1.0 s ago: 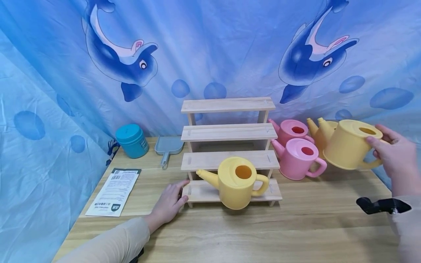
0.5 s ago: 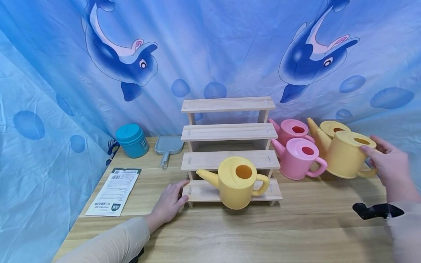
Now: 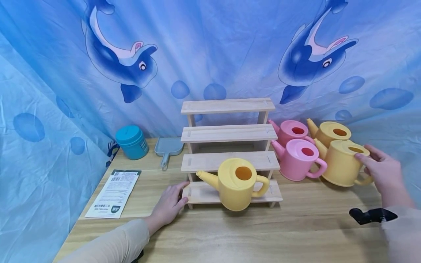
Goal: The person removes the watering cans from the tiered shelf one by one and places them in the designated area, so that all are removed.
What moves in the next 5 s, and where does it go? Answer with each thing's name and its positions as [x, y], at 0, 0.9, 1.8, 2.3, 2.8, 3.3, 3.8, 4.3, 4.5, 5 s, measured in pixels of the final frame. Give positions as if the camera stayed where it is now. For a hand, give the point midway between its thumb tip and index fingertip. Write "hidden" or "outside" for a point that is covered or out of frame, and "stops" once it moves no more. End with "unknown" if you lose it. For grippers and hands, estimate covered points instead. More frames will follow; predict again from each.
right hand: [361, 150] [363, 157] [359, 135] [318, 121] [275, 124] [242, 150] [235, 168] [235, 174] stops

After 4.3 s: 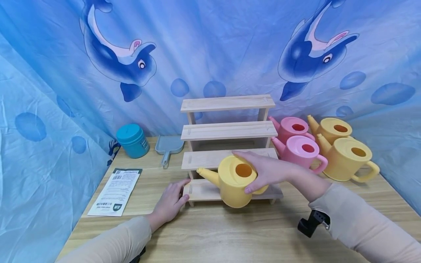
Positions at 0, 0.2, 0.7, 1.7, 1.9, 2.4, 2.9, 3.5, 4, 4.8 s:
yellow watering can: [236, 181] [236, 181] [237, 181] [278, 176] [286, 176] [312, 174] [339, 178] [360, 184] [368, 188] hidden
right hand: [235, 172] [235, 171] [236, 171] [281, 163] [290, 164] [320, 161] [349, 160] [377, 167] [387, 172] unknown

